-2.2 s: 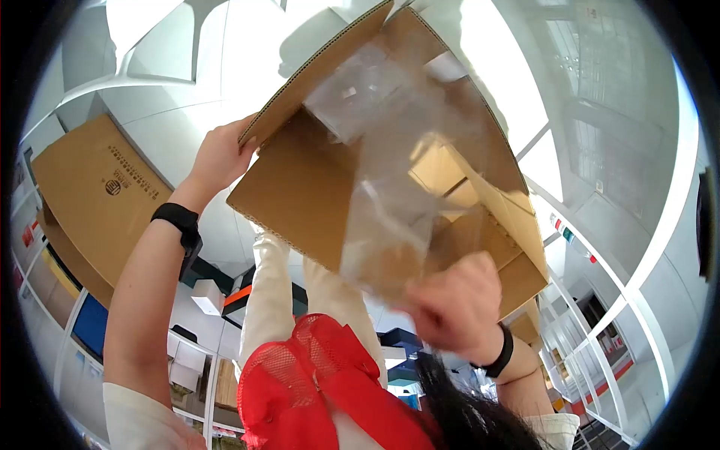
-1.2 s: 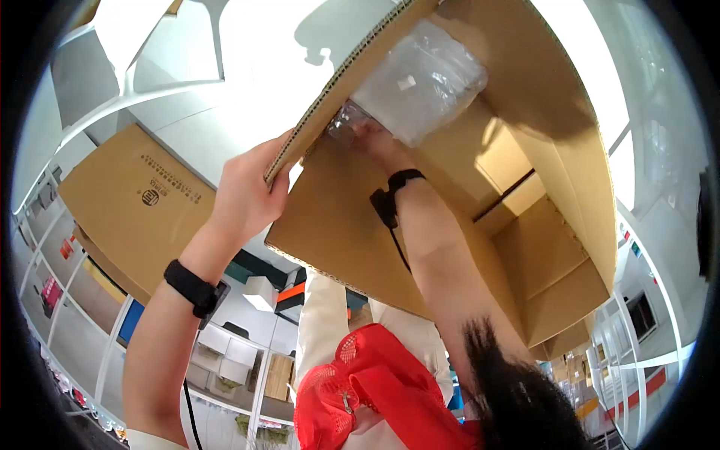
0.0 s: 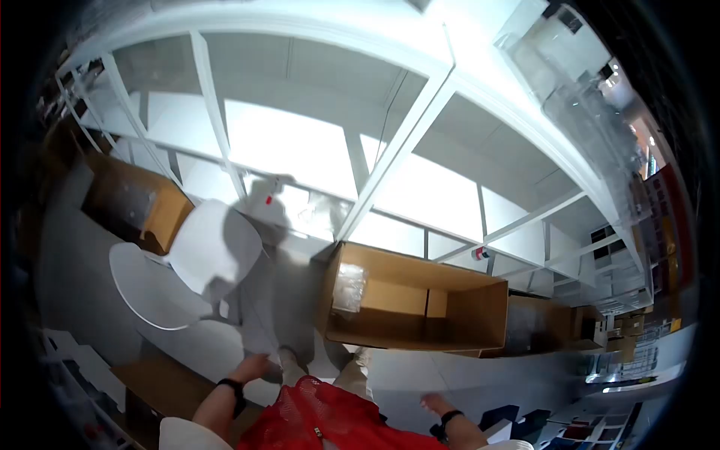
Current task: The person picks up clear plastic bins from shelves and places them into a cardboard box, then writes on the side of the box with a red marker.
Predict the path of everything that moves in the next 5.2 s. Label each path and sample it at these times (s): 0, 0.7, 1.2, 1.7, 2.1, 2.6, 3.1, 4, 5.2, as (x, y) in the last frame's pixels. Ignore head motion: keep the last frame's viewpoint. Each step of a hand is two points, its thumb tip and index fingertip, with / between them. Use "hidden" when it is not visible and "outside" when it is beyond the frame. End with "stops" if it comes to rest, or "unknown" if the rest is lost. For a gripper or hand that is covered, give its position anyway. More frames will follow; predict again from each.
left hand: (268, 363)/(268, 356) (202, 416)/(201, 411) (216, 438)/(216, 436) (176, 404)/(177, 401) (170, 445)/(173, 445) (81, 370)/(85, 369) (44, 285)/(46, 284) (35, 240)/(37, 243) unknown
right hand: (419, 404)/(418, 400) (383, 374)/(384, 374) (325, 343)/(333, 347) (277, 271)/(282, 270) (143, 307)/(137, 286) (147, 318)/(153, 301) (75, 178)/(82, 172) unknown

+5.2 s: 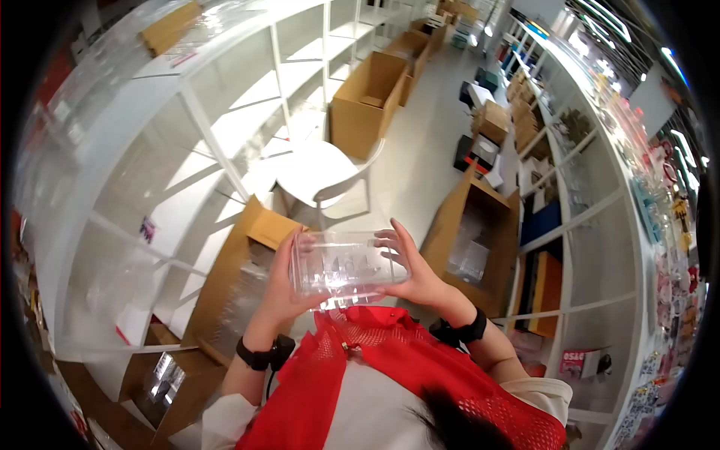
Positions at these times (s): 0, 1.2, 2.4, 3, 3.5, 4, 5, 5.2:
clear plastic box bin: (347, 267) (462, 87) (396, 61) (370, 103) (372, 119) (373, 119) (375, 108) (375, 112)
left hand: (328, 293)/(296, 226) (462, 81)/(441, 69) (390, 58)/(383, 72) (371, 113)/(370, 111) (373, 129)/(371, 126) (371, 123)/(377, 128) (372, 114)/(374, 119) (371, 116)/(373, 124)
right hand: (378, 292)/(392, 221) (464, 105)/(482, 97) (405, 63)/(403, 58) (374, 99)/(363, 101) (378, 121)/(370, 124) (376, 114)/(368, 114) (372, 103)/(377, 108) (372, 112)/(378, 118)

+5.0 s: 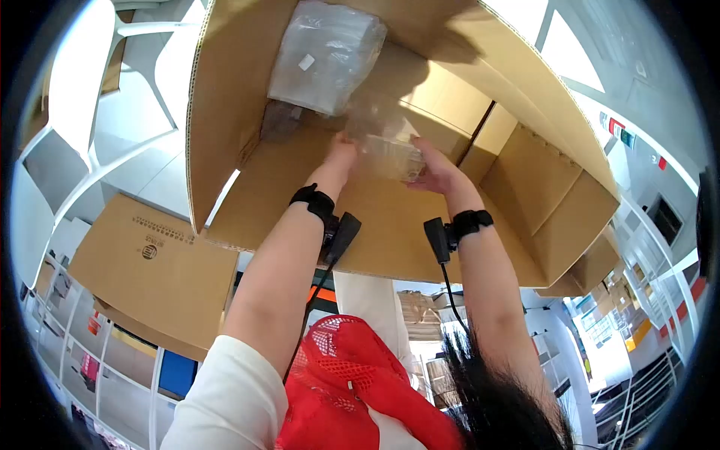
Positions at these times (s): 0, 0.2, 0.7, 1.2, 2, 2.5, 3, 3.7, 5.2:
narrow clear plastic bin: (281, 119) (281, 119) (281, 119) (281, 119) (281, 119) (281, 119) (281, 119) (299, 122) (289, 114)
clear plastic box bin: (385, 146) (364, 146) (332, 135) (337, 137) (360, 158) (350, 152) (382, 136) (361, 132) (327, 126)
left hand: (362, 132)/(358, 135) (349, 129)/(336, 131) (325, 132)/(303, 132) (314, 124)/(301, 116) (362, 147)/(362, 122) (338, 133)/(334, 117) (327, 124)/(320, 113) (280, 134)/(289, 112) (289, 147)/(286, 121)
right hand: (415, 136)/(406, 151) (382, 129)/(377, 144) (352, 115)/(339, 126) (354, 120)/(342, 132) (374, 168)/(359, 176) (331, 146)/(351, 136) (367, 149)/(413, 136) (364, 171)/(385, 123) (333, 144)/(335, 118)

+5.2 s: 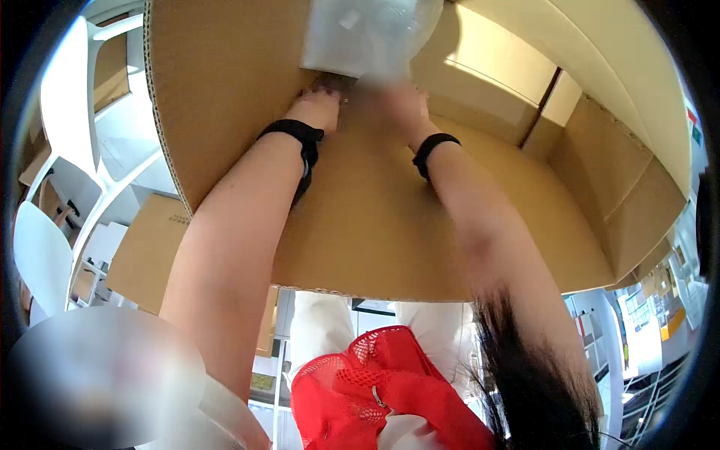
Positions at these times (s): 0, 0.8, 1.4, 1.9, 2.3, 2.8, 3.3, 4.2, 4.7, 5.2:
narrow clear plastic bin: (334, 89) (386, 113) (330, 95) (341, 96) (342, 95) (342, 94) (352, 94) (344, 95) stops
clear plastic box bin: (382, 99) (462, 112) (390, 110) (379, 102) stops
left hand: (339, 129)/(330, 96) (349, 88)/(363, 114) (316, 104)/(310, 99) (326, 105)/(320, 86) (333, 81)/(331, 82) (336, 119)/(326, 88) (345, 119)/(340, 87) (350, 68)/(347, 64) (155, 398)/(132, 338) (185, 416)/(182, 400)
right hand: (392, 120)/(391, 89) (468, 155)/(492, 100) (398, 130)/(403, 91) (375, 114)/(370, 79) (383, 117)/(375, 85) (374, 104)/(372, 78) (394, 102)/(400, 87) (441, 108)/(432, 97) (614, 307)/(610, 298) (507, 333)/(505, 329)

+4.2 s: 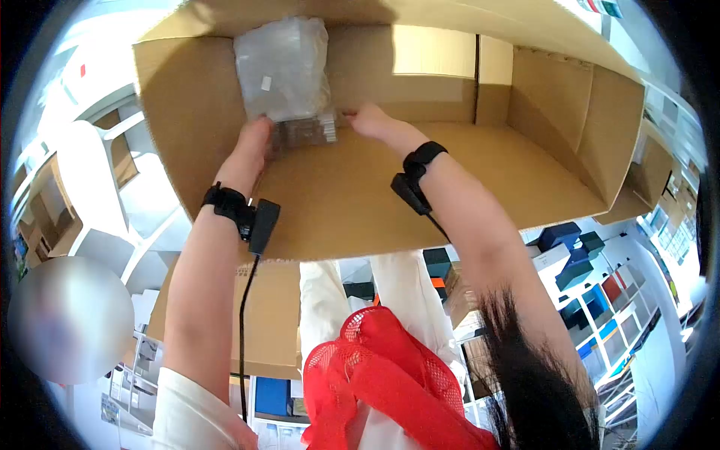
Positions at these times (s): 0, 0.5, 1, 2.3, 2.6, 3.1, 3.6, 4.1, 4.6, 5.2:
left hand: (270, 120)/(272, 116) (157, 289)/(153, 254) (206, 402)/(203, 387) (121, 403)/(114, 394) (133, 397)/(128, 389) (133, 398)/(131, 392) (100, 367)/(98, 362) (89, 345)/(88, 341) (58, 324)/(57, 320) (44, 307)/(45, 303)
right hand: (347, 119)/(342, 114) (582, 225)/(577, 219) (504, 297)/(501, 294) (166, 301)/(184, 286) (115, 306)/(124, 293) (93, 339)/(77, 319) (73, 297)/(57, 272) (52, 287)/(54, 281) unknown

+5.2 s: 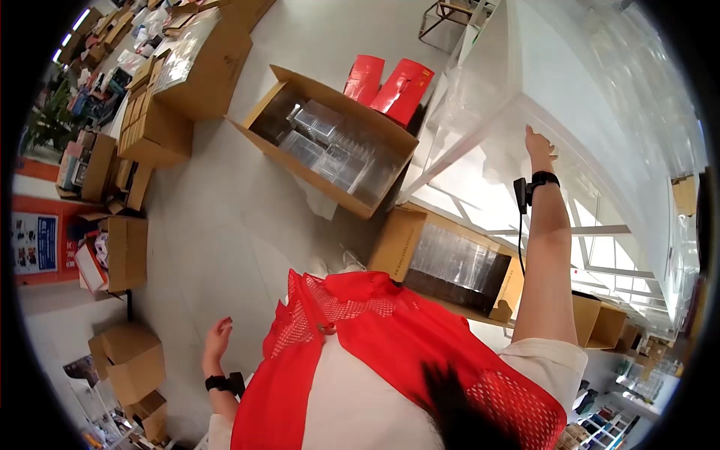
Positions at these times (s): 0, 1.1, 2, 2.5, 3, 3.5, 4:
long clear plastic bin: (478, 118) (481, 105) (408, 91) (427, 76) (456, 94) (475, 124) (519, 182)
bubble wrap bag: (475, 116) (479, 105) (407, 87) (423, 71) (446, 79) (453, 69) (424, 73)
left hand: (228, 325)/(228, 318) (454, 95)/(448, 104) (360, 81)/(367, 85) (369, 66)/(371, 60) (411, 30)/(416, 34) (410, 25)/(412, 29) (392, 36)/(393, 41)
right hand: (525, 128)/(545, 133) (526, 148)/(526, 153) (447, 104)/(446, 101) (486, 109)/(467, 104) (502, 140)/(485, 132) (514, 159)/(510, 151) (542, 195)/(542, 190)

